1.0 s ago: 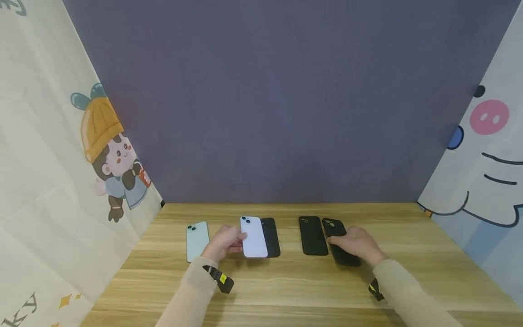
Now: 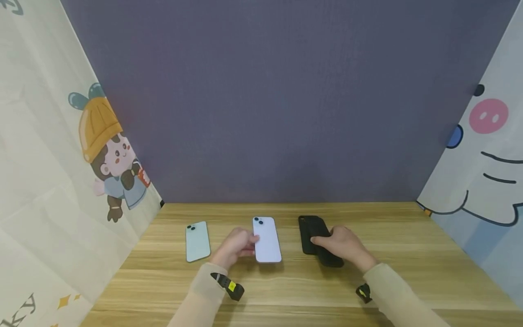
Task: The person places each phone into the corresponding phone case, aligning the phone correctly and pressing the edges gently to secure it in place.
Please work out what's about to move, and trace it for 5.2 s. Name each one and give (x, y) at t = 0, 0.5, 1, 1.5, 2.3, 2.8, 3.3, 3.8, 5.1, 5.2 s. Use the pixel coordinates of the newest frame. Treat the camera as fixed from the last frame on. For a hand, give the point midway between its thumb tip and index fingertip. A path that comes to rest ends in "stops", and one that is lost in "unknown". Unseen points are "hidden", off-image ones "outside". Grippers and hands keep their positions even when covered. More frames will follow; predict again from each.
lavender phone: (266, 240) (271, 240) (276, 242) (281, 244) (282, 245) (282, 246) (282, 247) (281, 249) hidden hidden
black phone case: (324, 243) (320, 243) (314, 243) (308, 245) (301, 244) (299, 243) (297, 242) (294, 243) stops
left hand: (262, 242) (266, 242) (270, 244) (274, 246) (279, 246) (280, 245) (281, 246) (282, 246) stops
right hand: (325, 246) (317, 243) (313, 244) (309, 244) (304, 242) (302, 241) (300, 240) (298, 240) (301, 245) (301, 246)

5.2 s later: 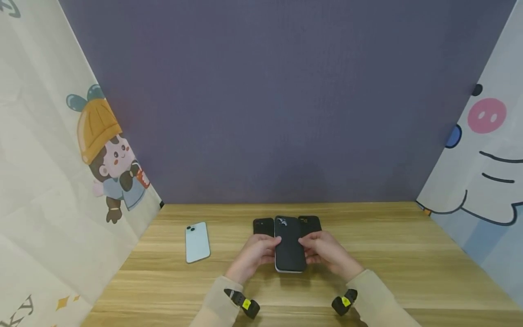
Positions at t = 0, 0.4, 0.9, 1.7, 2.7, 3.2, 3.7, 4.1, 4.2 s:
black phone case: (289, 243) (289, 247) (289, 254) (285, 257) (290, 237) (292, 228) (287, 229) stops
left hand: (284, 244) (284, 245) (285, 251) (283, 250) (278, 242) (277, 244) (268, 238) stops
right hand: (301, 246) (301, 243) (305, 236) (306, 246) (314, 234) (317, 229) (313, 238) stops

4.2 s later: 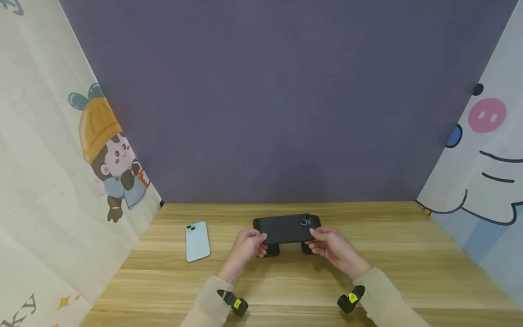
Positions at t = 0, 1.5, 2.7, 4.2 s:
black phone case: (288, 229) (294, 238) (294, 231) (299, 250)
left hand: (267, 240) (274, 249) (276, 244) (274, 254)
right hand: (313, 236) (318, 226) (305, 239) (314, 230)

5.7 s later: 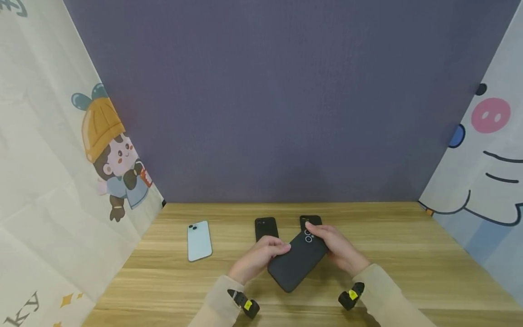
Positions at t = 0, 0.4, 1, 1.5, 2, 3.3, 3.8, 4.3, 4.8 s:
black phone case: (297, 259) (292, 245) (291, 240) (291, 240) (290, 242) (282, 242) (275, 242) (265, 240) (253, 237)
left hand: (294, 256) (289, 243) (288, 241) (287, 240) (284, 244) (290, 257) (283, 258) (271, 253) (261, 250)
right hand: (307, 234) (308, 236) (304, 239) (304, 241) (302, 245) (294, 248) (297, 247) (306, 243) (313, 236)

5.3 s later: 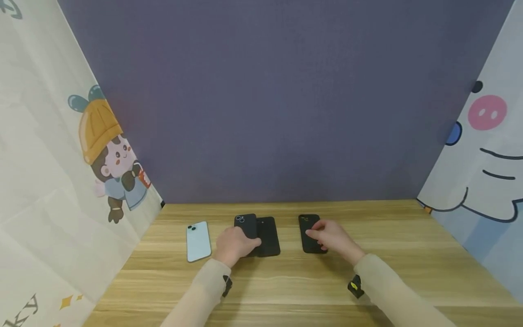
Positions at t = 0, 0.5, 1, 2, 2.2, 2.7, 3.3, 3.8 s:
left hand: (254, 248) (250, 247) (248, 246) (246, 247) (246, 248) (243, 246) (212, 236) (206, 240)

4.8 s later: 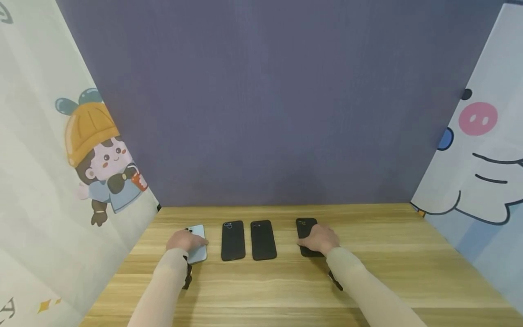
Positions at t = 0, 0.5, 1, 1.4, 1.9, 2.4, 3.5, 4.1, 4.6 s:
light blue phone: (195, 243) (196, 241) (201, 240) (205, 237) (222, 236) (238, 237) (261, 241) (267, 241) (267, 241)
black phone case: (309, 237) (309, 237) (309, 238) (308, 238) (305, 235) (299, 232) (287, 234) (283, 236) (281, 237)
left hand: (196, 244) (191, 243) (191, 242) (197, 239) (212, 235) (231, 237) (256, 242) (265, 241) (267, 241)
right hand: (308, 247) (308, 247) (307, 248) (309, 247) (307, 243) (303, 242) (289, 245) (284, 246) (281, 245)

